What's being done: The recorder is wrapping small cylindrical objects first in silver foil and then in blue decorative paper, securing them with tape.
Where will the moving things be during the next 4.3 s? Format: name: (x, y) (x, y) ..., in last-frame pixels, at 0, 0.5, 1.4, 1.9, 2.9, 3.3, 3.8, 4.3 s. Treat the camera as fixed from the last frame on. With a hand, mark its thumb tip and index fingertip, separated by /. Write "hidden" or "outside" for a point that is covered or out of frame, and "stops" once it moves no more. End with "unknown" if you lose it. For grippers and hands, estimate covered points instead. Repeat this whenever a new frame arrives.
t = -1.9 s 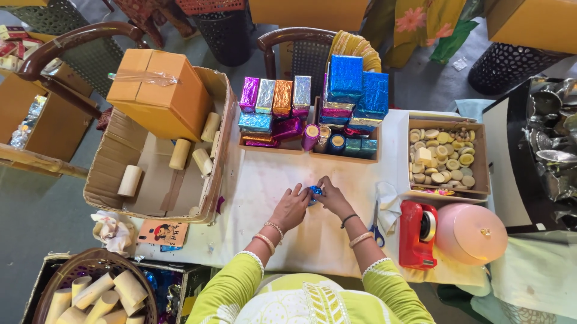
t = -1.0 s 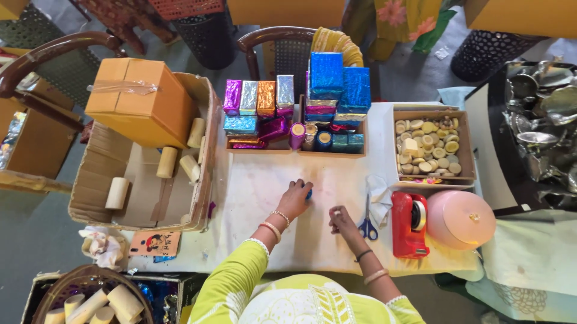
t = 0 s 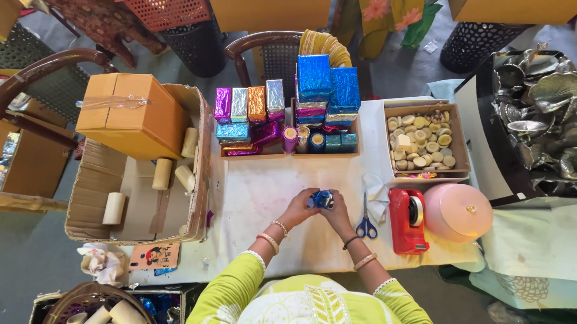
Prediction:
blue foil-wrapped cylinder: (321, 200) (314, 199) (310, 195) (314, 197) (311, 195) (312, 194) stops
left hand: (319, 211)/(318, 190) (316, 206)/(316, 189) (308, 204)/(304, 189) (307, 206)/(302, 191) (306, 204)/(300, 198) (307, 205)/(309, 199) (306, 203)/(311, 203) (307, 199)/(315, 191)
right hand: (317, 207)/(328, 191) (326, 197)/(326, 188) (314, 200)/(320, 190) (323, 196)/(323, 192) (316, 207)/(313, 200) (317, 205)/(315, 198) (319, 206)/(318, 193) (323, 206)/(318, 193)

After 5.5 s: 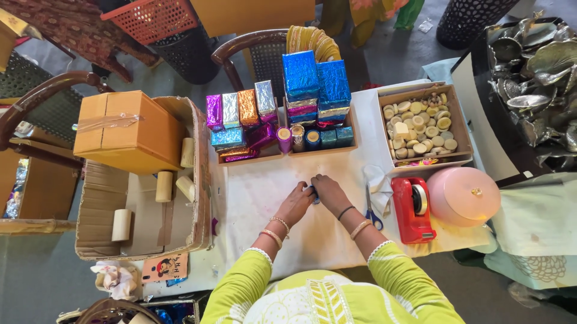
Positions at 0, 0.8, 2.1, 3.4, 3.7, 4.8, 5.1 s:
right hand: (317, 190)/(315, 186) (321, 182)/(319, 178) (324, 202)/(321, 193) (369, 175)/(371, 168) (413, 146)/(414, 144) (404, 150)/(414, 145) (415, 142)/(420, 137)

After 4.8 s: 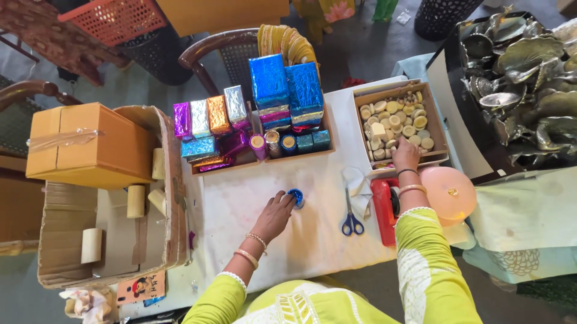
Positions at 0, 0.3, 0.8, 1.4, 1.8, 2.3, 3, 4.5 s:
blue foil-wrapped cylinder: (295, 198) (295, 198) (294, 200) (294, 197) (296, 198) (278, 195) (242, 147) (237, 146)
small round wooden lid: hidden (404, 138) (294, 195) (294, 194) (296, 197) (276, 193) (241, 144) (235, 141)
left hand: (289, 214)/(294, 198) (288, 213)/(294, 198) (288, 210)/(290, 199) (288, 211)/(291, 194) (301, 213)/(295, 184) (286, 201)/(275, 186) (252, 155)/(240, 141) (169, 201)/(169, 201)
right hand: (388, 151)/(397, 145) (397, 143)/(402, 139) (298, 191)/(295, 187) (304, 190)/(305, 186) (324, 208)/(325, 204) (318, 213)/(319, 204) (319, 216)/(315, 206) (326, 216)/(323, 208)

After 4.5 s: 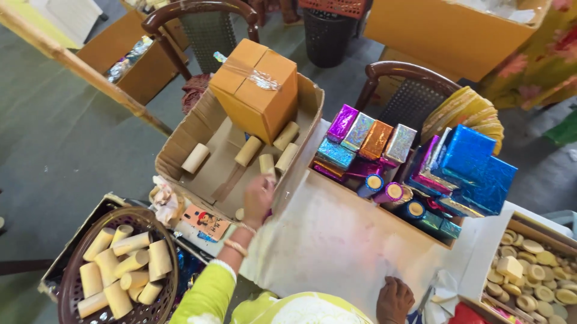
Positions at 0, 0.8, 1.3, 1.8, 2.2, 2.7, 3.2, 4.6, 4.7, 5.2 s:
bare wooden cylinder: (267, 167) (260, 177) (261, 186) (328, 243) (344, 249) (353, 263) (348, 245) (354, 258) (354, 264) (331, 235)
white wiping cloth: (441, 295) (441, 295) (441, 295) (445, 279) (365, 246) (359, 245) (373, 258) (379, 267) (375, 270) (346, 270)
left hand: (272, 182)/(271, 182) (261, 186)/(251, 180) (256, 197)/(258, 186) (318, 248)/(330, 236) (343, 250)/(350, 239) (355, 285)/(360, 254) (352, 255)/(352, 245) (353, 265)/(349, 249) (348, 274)/(353, 256) (337, 254)/(334, 230)
right hand: (385, 284)/(387, 276) (385, 280)/(387, 273) (406, 282)/(411, 275) (456, 279)/(456, 273) (374, 256)/(373, 248) (364, 257)/(362, 244) (383, 259)/(372, 243) (372, 265)/(367, 266) (371, 264)/(365, 274) (352, 272)/(349, 265)

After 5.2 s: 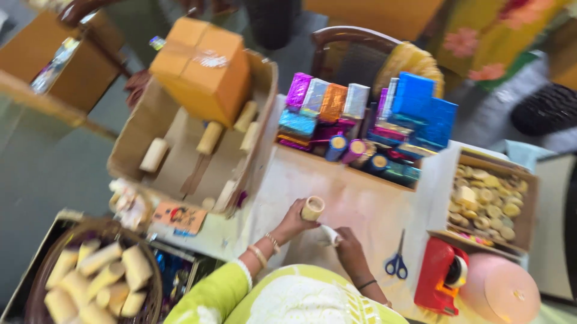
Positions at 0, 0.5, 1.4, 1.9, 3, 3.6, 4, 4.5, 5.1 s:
bare wooden cylinder: (312, 209) (302, 198) stops
white wiping cloth: (330, 236) (352, 240) stops
left hand: (320, 224)/(314, 202) (307, 209)/(301, 187) (193, 216)/(173, 229) (187, 209)/(174, 205) (199, 218)/(178, 207) (189, 212)/(167, 212) stops
right hand: (336, 238)/(332, 233) (370, 252)/(362, 232) stops

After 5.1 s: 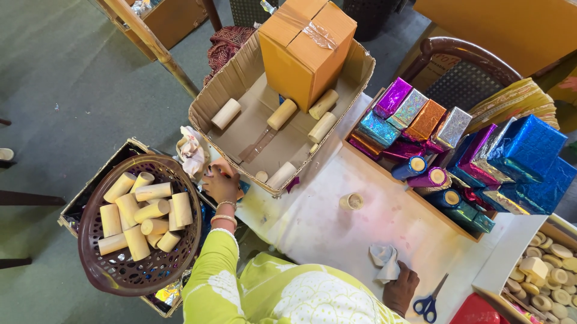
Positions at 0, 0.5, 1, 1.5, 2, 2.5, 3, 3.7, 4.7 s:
left hand: (238, 175)/(216, 168) (240, 175)/(217, 167) (260, 199)/(258, 192) (269, 210)/(268, 206) (244, 203)/(248, 200) (181, 177)/(184, 177) (263, 221)/(263, 214) (224, 192)/(224, 189) (129, 169)/(128, 163)

